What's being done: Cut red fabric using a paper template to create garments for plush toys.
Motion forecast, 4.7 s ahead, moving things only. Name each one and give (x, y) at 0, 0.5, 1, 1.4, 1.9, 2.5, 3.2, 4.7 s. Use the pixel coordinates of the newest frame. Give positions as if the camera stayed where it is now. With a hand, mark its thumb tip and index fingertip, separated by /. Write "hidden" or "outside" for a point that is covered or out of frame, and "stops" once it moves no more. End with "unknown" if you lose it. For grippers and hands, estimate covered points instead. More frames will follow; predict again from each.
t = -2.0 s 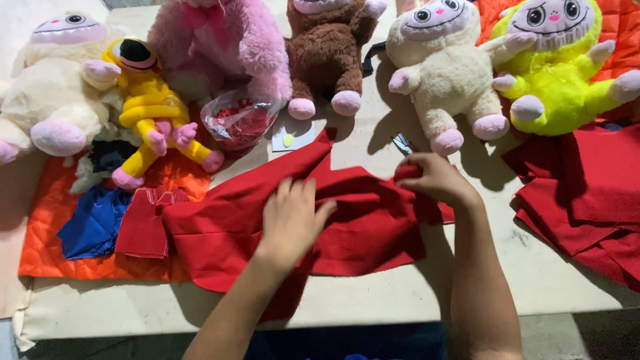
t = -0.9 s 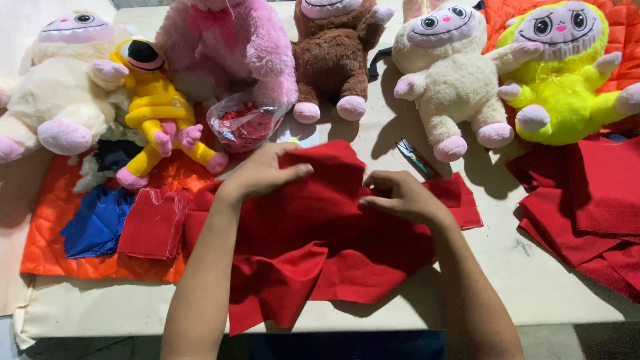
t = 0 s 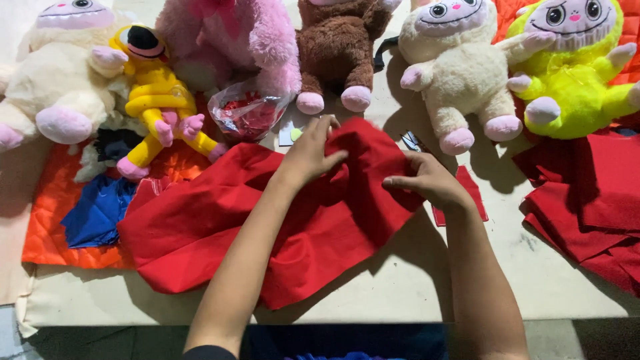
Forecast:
large red fabric sheet: (285, 218) (295, 230) (329, 253) (336, 251) (333, 249) stops
left hand: (345, 160)/(338, 128) (348, 301)/(326, 220) (337, 166)/(331, 141) (327, 169)/(324, 153) (324, 167)/(319, 138) (370, 217)/(361, 171) (353, 199)/(345, 163) (348, 170)/(334, 154)
right hand: (379, 190)/(376, 167) (400, 145)/(404, 141) (386, 152)/(389, 137) (394, 152)/(401, 134) (394, 150)/(401, 137) (384, 147)/(395, 130) (351, 175)/(364, 153) (353, 177)/(366, 154)

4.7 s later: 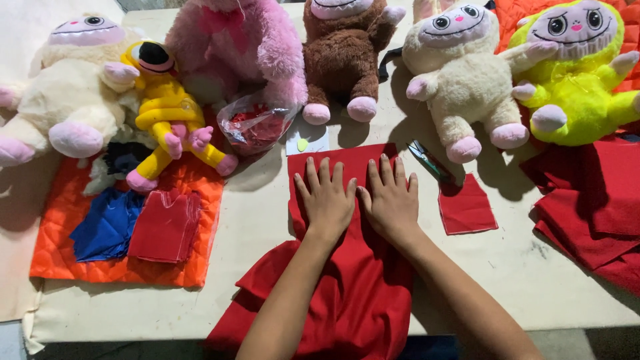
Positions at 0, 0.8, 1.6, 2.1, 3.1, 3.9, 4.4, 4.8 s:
white paper template: (307, 140) (306, 140) (328, 132) (376, 170) (381, 169) stops
yellow tailor's chalk: (302, 145) (302, 145) (313, 127) (364, 146) (414, 139) stops
left hand: (354, 181)/(340, 165) (317, 169)/(322, 157) (312, 128)/(309, 128) (367, 150)/(364, 145) (396, 188)/(392, 167) stops
right hand: (359, 188)/(371, 165) (311, 143)/(339, 127) (340, 127)/(340, 125) (391, 169)/(399, 162) (419, 140)/(420, 140) stops

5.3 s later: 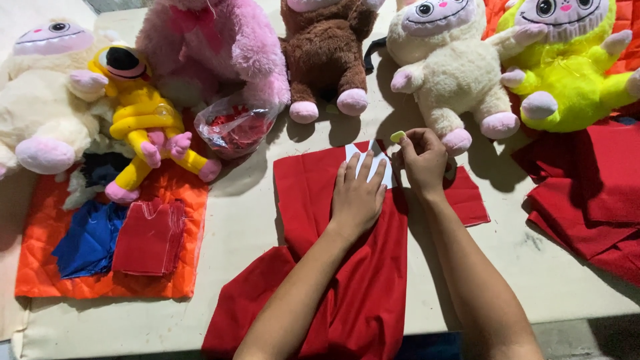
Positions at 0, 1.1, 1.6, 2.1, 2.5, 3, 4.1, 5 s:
yellow tailor's chalk: (398, 137) (402, 134) (393, 141) (388, 152) (388, 155) (381, 151) (392, 156) (404, 178)
left hand: (384, 186)/(384, 162) (384, 186)/(382, 162) (387, 186)/(382, 164) (385, 186)/(382, 162) (384, 187)/(382, 163) (377, 199)/(380, 173) (387, 189)/(383, 165) (390, 188)/(384, 164)
right hand: (404, 137)/(403, 136) (407, 132)/(408, 133) (397, 141)/(398, 139) (391, 154)/(387, 142) (393, 158)/(389, 149) (385, 155)/(382, 147) (396, 156)/(393, 147) (408, 177)/(405, 169)

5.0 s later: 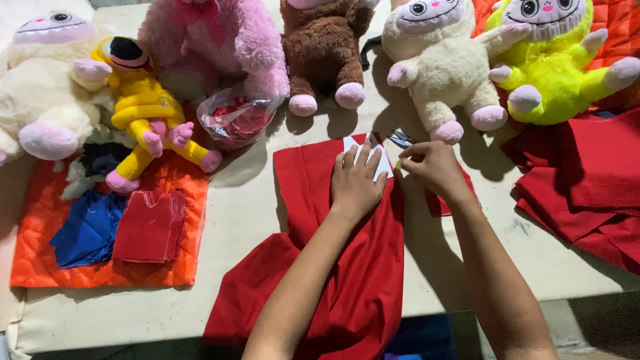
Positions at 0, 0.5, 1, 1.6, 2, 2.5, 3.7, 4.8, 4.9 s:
yellow tailor's chalk: (398, 164) (391, 158) (392, 173) (400, 176) (398, 177) (384, 177) hidden (410, 139) (401, 143)
left hand: (385, 174)/(379, 153) (385, 174)/(379, 152) (385, 174)/(379, 152) (381, 172)/(378, 158) (382, 173)/(378, 159) (378, 172)/(374, 158) (374, 172)/(369, 159) (378, 176)/(367, 165) (377, 175)/(367, 164)
right hand: (402, 163)/(399, 156) (395, 155)/(392, 150) (392, 171)/(395, 171) (409, 174)/(402, 167) (407, 173)/(400, 174) (396, 175)/(388, 175) (379, 182)/(370, 180) (413, 139)/(414, 133) (406, 144)/(408, 137)

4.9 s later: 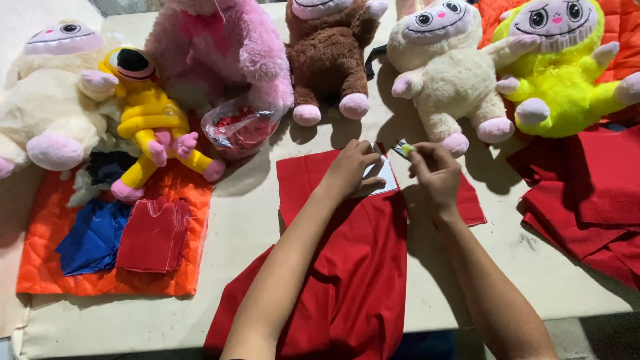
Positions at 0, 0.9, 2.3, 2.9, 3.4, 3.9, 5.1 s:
left hand: (383, 181)/(373, 171) (387, 183)/(385, 164) (370, 194)/(365, 194) (372, 192)/(357, 172) (378, 193)/(356, 167) (388, 181)/(384, 171) (391, 181)/(380, 161)
right hand: (412, 151)/(414, 145) (408, 161)/(407, 152) (371, 140)/(365, 145) (369, 145)/(362, 151) (369, 141)/(365, 143) (365, 147)/(365, 152) (363, 143)/(357, 145)

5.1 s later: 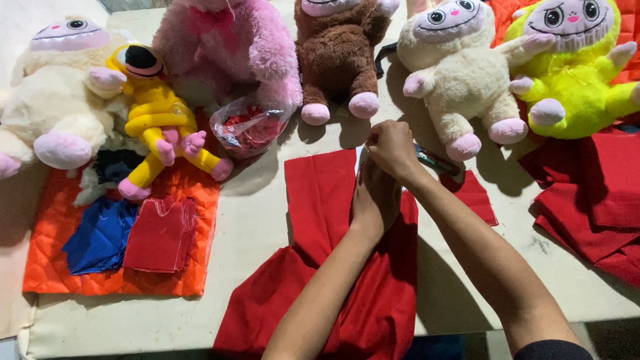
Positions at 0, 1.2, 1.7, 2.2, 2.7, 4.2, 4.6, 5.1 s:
yellow tailor's chalk: hidden hidden hidden hidden hidden hidden (386, 149) (372, 153)
left hand: (404, 184)/(392, 162) (402, 186)/(395, 166) (394, 185)/(388, 166) (398, 183)/(391, 166) (400, 189)/(395, 169) (367, 177)/(384, 171) (361, 178)/(379, 158) (368, 154)/(368, 156)
right hand: (373, 144)/(368, 145) (372, 150)/(365, 153) (354, 163)/(358, 172) (353, 146)/(352, 145) (352, 145)/(360, 154) (376, 191)/(377, 185) (393, 149)/(395, 146) (372, 155)/(374, 151)

